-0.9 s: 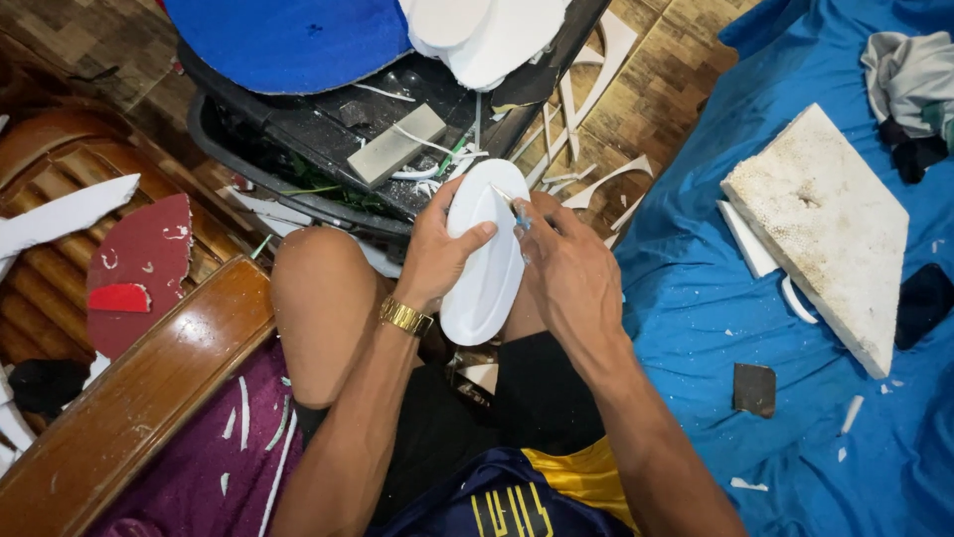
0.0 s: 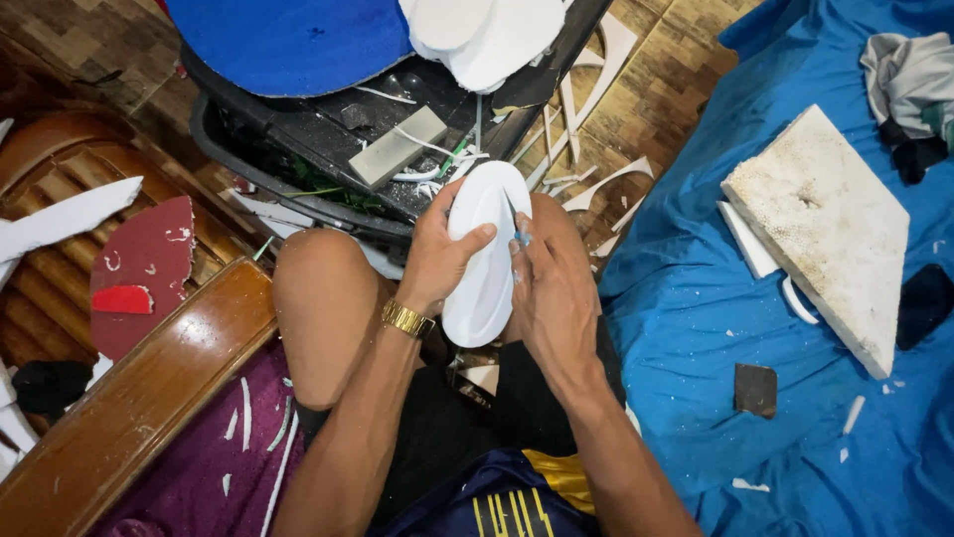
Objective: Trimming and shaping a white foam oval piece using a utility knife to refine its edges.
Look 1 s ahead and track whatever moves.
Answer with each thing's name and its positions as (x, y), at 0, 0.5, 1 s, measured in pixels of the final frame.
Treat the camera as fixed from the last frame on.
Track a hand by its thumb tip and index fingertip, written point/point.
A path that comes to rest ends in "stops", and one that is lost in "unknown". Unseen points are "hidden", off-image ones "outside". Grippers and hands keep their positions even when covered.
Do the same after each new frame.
blue utility knife: (523, 236) (576, 211) (605, 177)
right hand: (514, 248)/(520, 215) (564, 219)/(559, 194) (550, 176)/(560, 187)

